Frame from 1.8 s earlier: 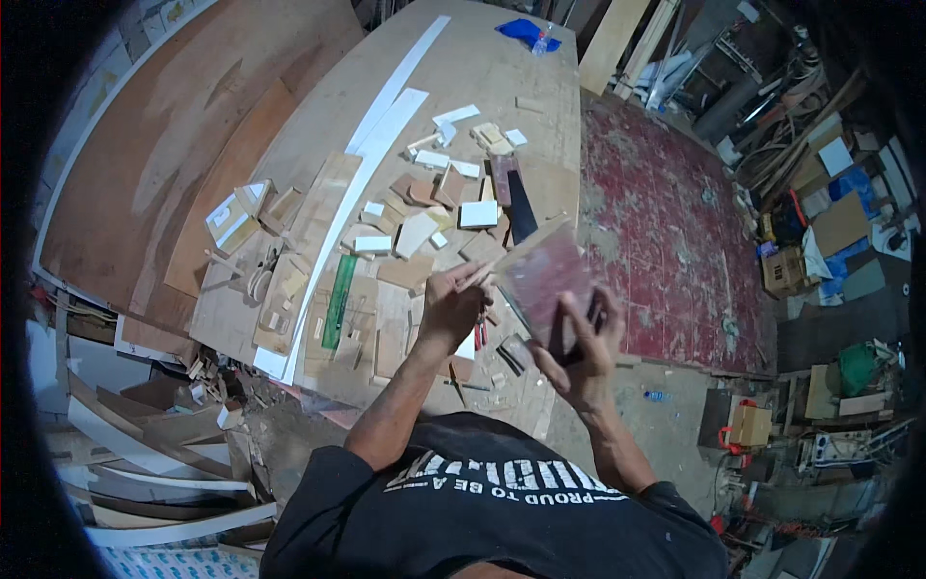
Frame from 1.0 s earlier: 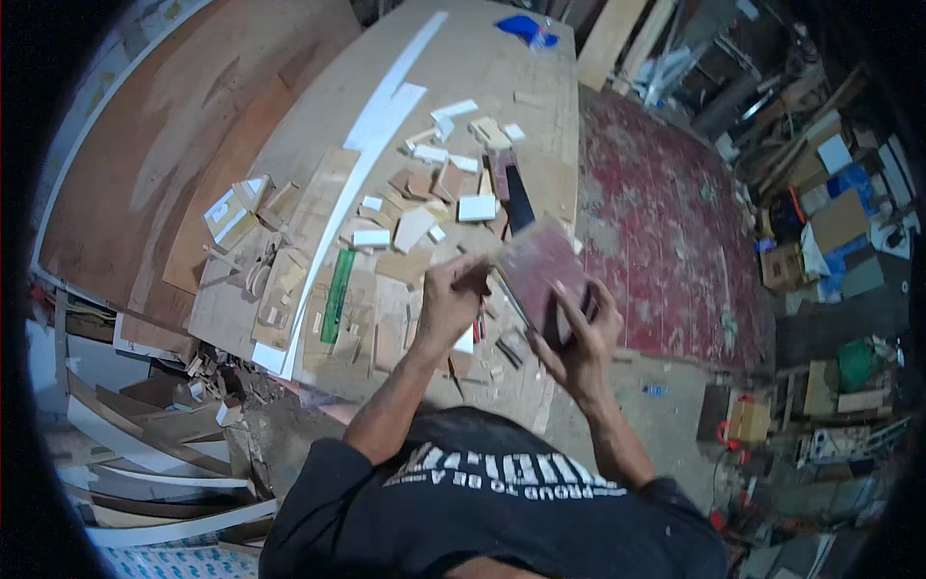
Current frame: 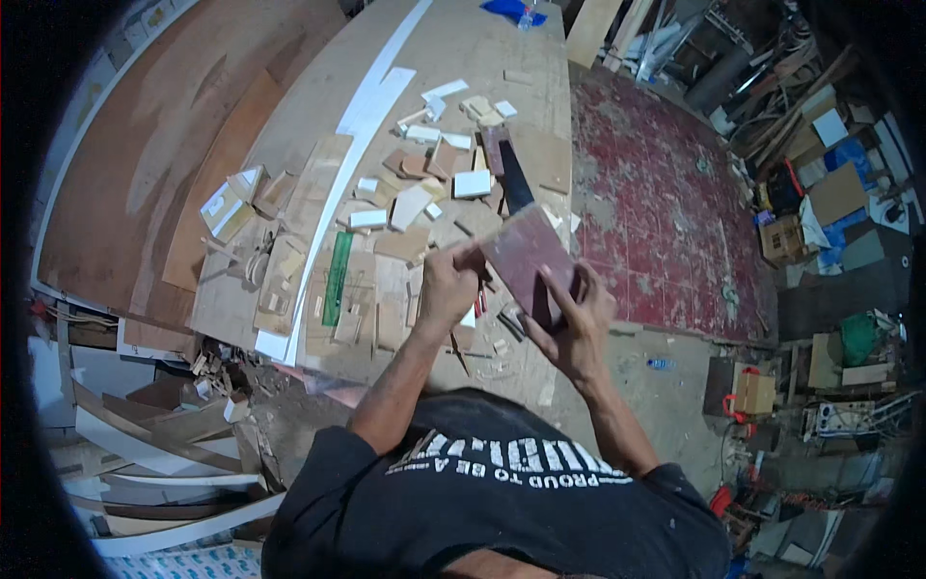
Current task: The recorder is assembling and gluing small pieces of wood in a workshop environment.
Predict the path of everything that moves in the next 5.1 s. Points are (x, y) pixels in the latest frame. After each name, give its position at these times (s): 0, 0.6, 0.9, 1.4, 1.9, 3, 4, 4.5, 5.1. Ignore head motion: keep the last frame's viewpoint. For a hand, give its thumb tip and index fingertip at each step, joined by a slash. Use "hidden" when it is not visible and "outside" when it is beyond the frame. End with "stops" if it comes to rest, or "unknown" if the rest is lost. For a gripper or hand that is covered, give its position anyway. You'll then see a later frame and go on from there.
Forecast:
maroon sanding block: (531, 263) (565, 279) (569, 260) (572, 258) (567, 265) (561, 286) (578, 280) (576, 272) (528, 265)
right hand: (530, 326)/(550, 274) (541, 330)/(573, 280) (536, 326)/(575, 270) (539, 329)/(572, 278) (542, 333)/(575, 286) (539, 336)/(576, 287) (549, 333)/(595, 290) (537, 326)/(572, 273) (528, 323)/(549, 267)

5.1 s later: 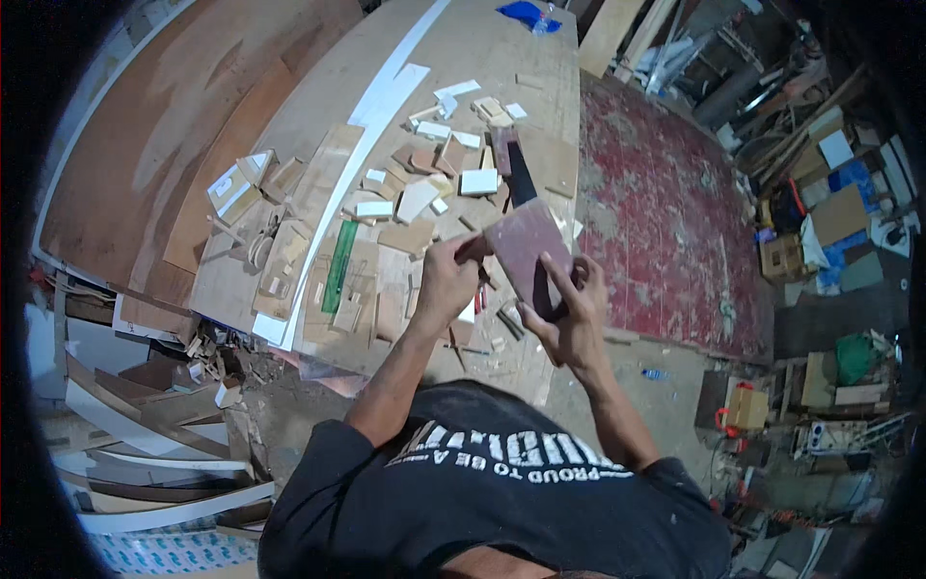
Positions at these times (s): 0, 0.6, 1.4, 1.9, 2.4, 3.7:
maroon sanding block: (532, 256) (570, 253) (560, 307) (581, 292) (569, 312) (470, 264)
small wood piece with dowel: (473, 248) (475, 254) (468, 253) (468, 252) (480, 270) (438, 293)
small pale wood block: (466, 245) (468, 250) (461, 250) (461, 249) (475, 265) (426, 289)
left hand: (471, 264)/(485, 245) (477, 267)/(486, 247) (475, 257)/(474, 241) (473, 259)/(465, 239) (478, 276)/(461, 259) (425, 300)/(424, 267)
right hand: (529, 314)/(553, 258) (538, 324)/(574, 269) (577, 327)/(551, 292) (543, 344)/(590, 282) (538, 364)/(583, 303) (470, 299)/(486, 254)

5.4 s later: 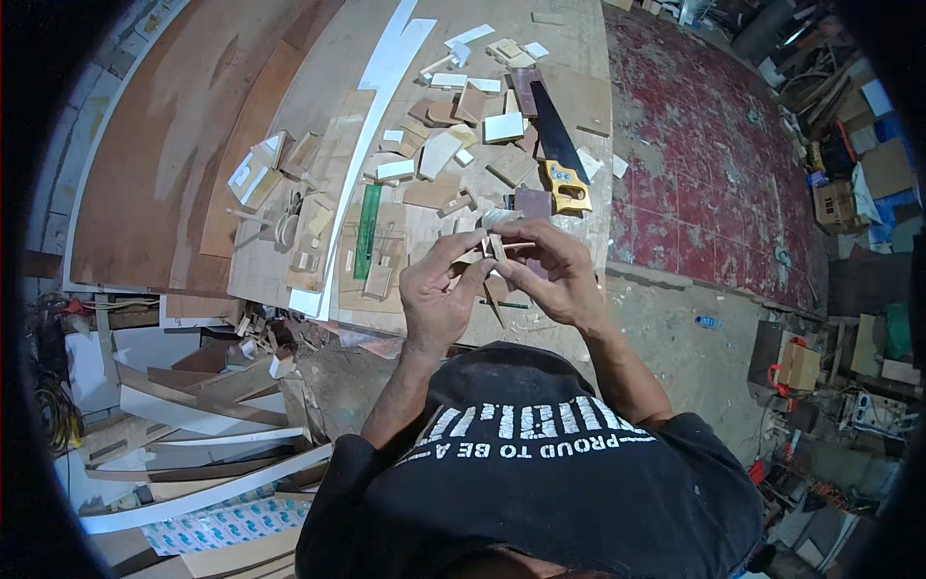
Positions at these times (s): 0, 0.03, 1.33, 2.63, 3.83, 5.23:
small wood piece with dowel: (498, 248) (497, 248) (503, 278) (499, 275) (492, 312) (544, 290)
small pale wood block: (485, 246) (484, 247) (491, 276) (482, 277) (483, 310) (536, 287)
left hand: (485, 261)/(478, 230) (485, 262)/(479, 231) (497, 297)/(493, 266) (485, 295)/(481, 257) (426, 323)/(415, 306) (433, 272)/(427, 263)
right hand: (507, 265)/(505, 228) (506, 264)/(504, 228) (531, 294)/(522, 279) (501, 309)/(508, 274) (498, 314)/(500, 319) (552, 292)/(549, 300)

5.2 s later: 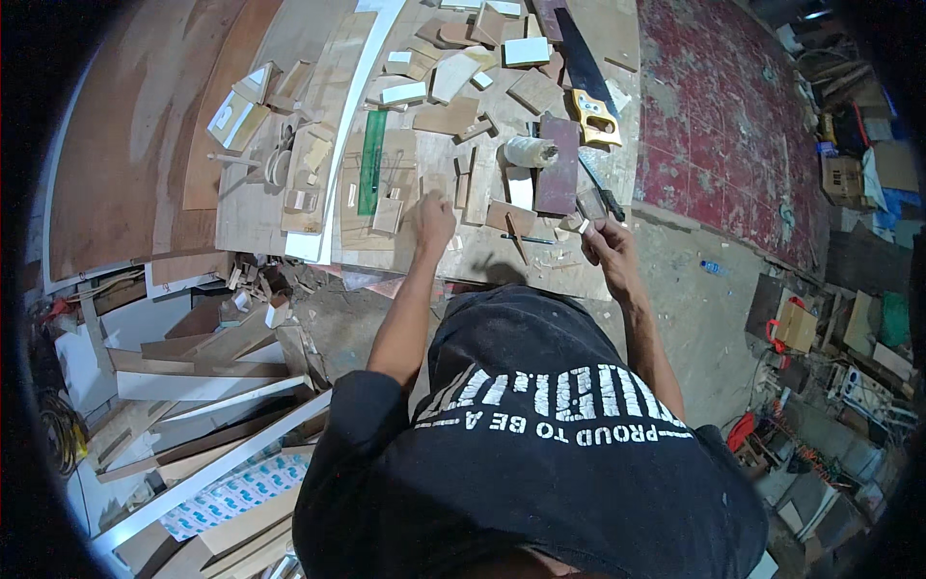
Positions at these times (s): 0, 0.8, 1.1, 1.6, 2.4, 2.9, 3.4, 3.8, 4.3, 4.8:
small wood piece with dowel: (579, 226) (623, 242) (600, 207) (462, 164) (482, 171) (488, 189) (488, 188) (518, 162) (531, 155) (523, 172)
small pale wood block: (570, 221) (615, 237) (591, 201) (448, 166) (470, 174) (473, 192) (471, 187) (500, 164) (515, 154) (513, 174)
short plywood strip: (473, 132) (473, 132) (451, 142) (433, 192) (449, 183) (454, 198) (448, 206) (432, 185) (421, 152) (432, 155)
left hand: (446, 202)/(439, 194) (461, 140)/(455, 128) (462, 144)/(457, 133) (426, 188)/(424, 150) (455, 209)/(442, 167) (455, 225)/(449, 184) (449, 216)/(441, 172) (427, 181)/(417, 145) (435, 155)/(427, 142) (518, 199)/(520, 165)
right hand: (588, 229)/(584, 236) (630, 246)/(624, 256) (607, 210)/(602, 219) (479, 170)/(481, 164) (505, 167)/(499, 173) (511, 186)/(511, 207) (509, 191)/(513, 200) (531, 169)/(530, 173) (548, 157)/(544, 169) (533, 177)/(540, 192)

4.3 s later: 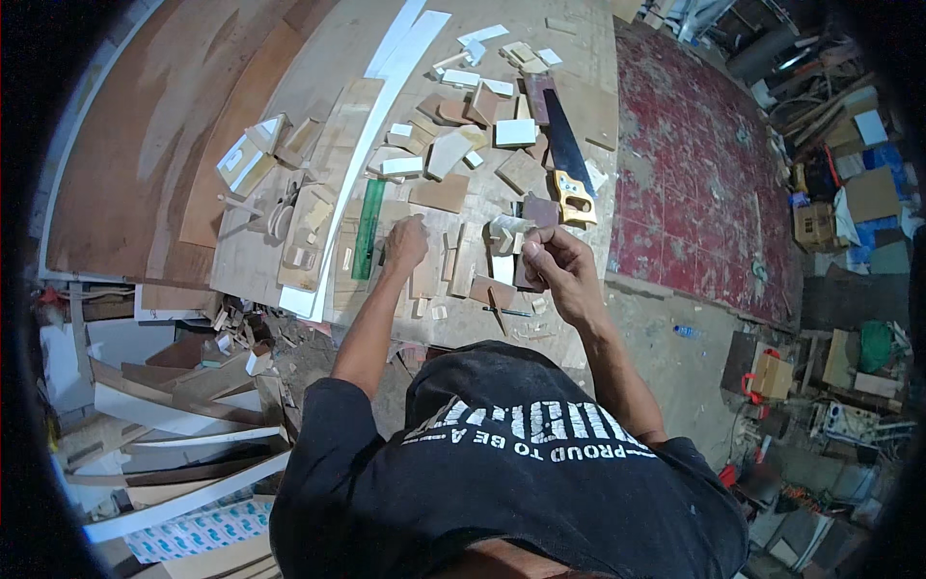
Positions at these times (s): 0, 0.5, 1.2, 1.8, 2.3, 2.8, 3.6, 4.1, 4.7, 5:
small wood piece with dowel: (517, 242) (510, 258) (527, 321) (539, 282) (521, 271) (523, 312) (550, 355) hidden hidden hidden
small pale wood block: (503, 240) (503, 253) (520, 321) (525, 273) (515, 270) (513, 317) (476, 315) (462, 314) (431, 309) (421, 301)
left hand: (428, 230)/(422, 217) (505, 281)/(508, 252) (510, 340)/(521, 318) (522, 292)/(530, 264) (514, 286)/(516, 253) (509, 338)/(519, 291) (494, 320)/(497, 320) (477, 316)/(473, 335) (449, 311)/(451, 328) (439, 301)/(444, 320)
right hand: (531, 244)/(528, 254) (518, 263)/(523, 274) (542, 332)/(547, 333) (532, 297)/(534, 266) (527, 291)/(533, 269) (528, 326)/(530, 312) (564, 377)/(564, 355) (684, 538)/(674, 530) (671, 545)/(690, 506) (710, 512)/(693, 501)

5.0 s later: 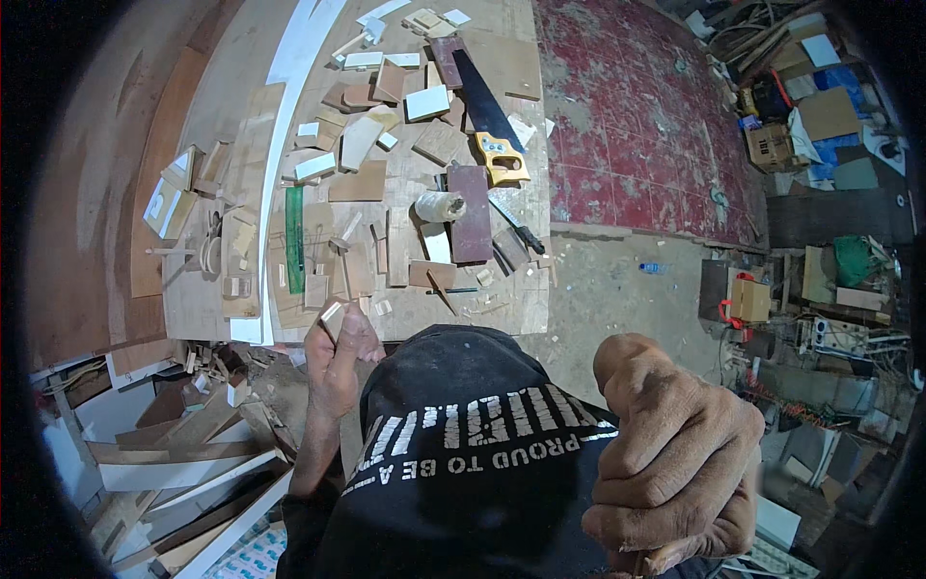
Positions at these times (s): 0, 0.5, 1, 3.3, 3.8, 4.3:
small wood piece with dowel: hidden (657, 524) (463, 216) (438, 319) (415, 353) (401, 365)
small pale wood block: (331, 317) (334, 295) (296, 225) (308, 233) stops
left hand: (350, 312)/(364, 329) (341, 291)/(359, 302) (298, 219)/(285, 208) (433, 308)/(437, 287) (412, 358)/(409, 340) (379, 384)/(397, 350)
right hand: (668, 542)/(646, 529) (650, 498)/(653, 482) (471, 211)/(462, 208) (742, 465)/(759, 461) (596, 208)/(592, 188) (644, 554)/(702, 565)

